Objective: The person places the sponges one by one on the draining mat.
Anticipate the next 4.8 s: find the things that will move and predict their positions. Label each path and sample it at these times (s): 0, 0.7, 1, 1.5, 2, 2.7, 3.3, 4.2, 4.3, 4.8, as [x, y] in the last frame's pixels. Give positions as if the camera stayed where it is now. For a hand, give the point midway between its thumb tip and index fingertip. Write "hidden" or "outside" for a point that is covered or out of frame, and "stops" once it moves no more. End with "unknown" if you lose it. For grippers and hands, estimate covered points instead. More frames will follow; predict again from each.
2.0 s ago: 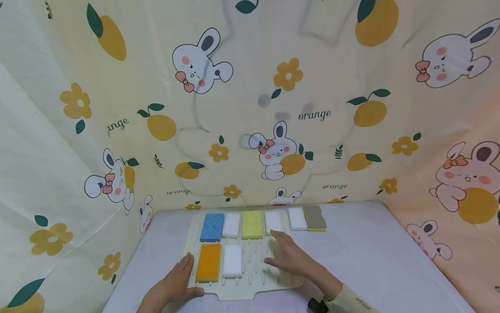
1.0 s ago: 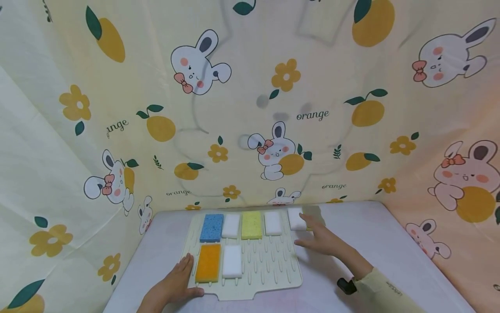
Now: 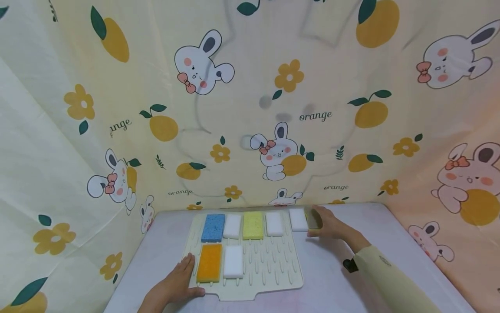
gray and yellow sponge: [314, 219] [315, 218] [315, 218] [317, 219] [321, 220] [307, 227] [294, 236] [275, 247] [273, 248] [264, 255]
right hand: [315, 220] [319, 219] [320, 218] [323, 219] [325, 219] [313, 226] [300, 235] [281, 246] [279, 247] [270, 254]

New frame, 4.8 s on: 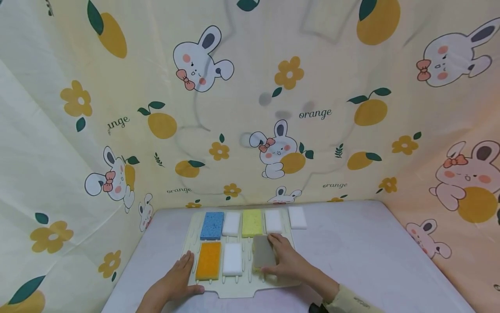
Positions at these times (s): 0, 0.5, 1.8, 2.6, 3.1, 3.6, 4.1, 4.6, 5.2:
right hand: [269, 252] [263, 254] [268, 246] [292, 227] [299, 219] unknown

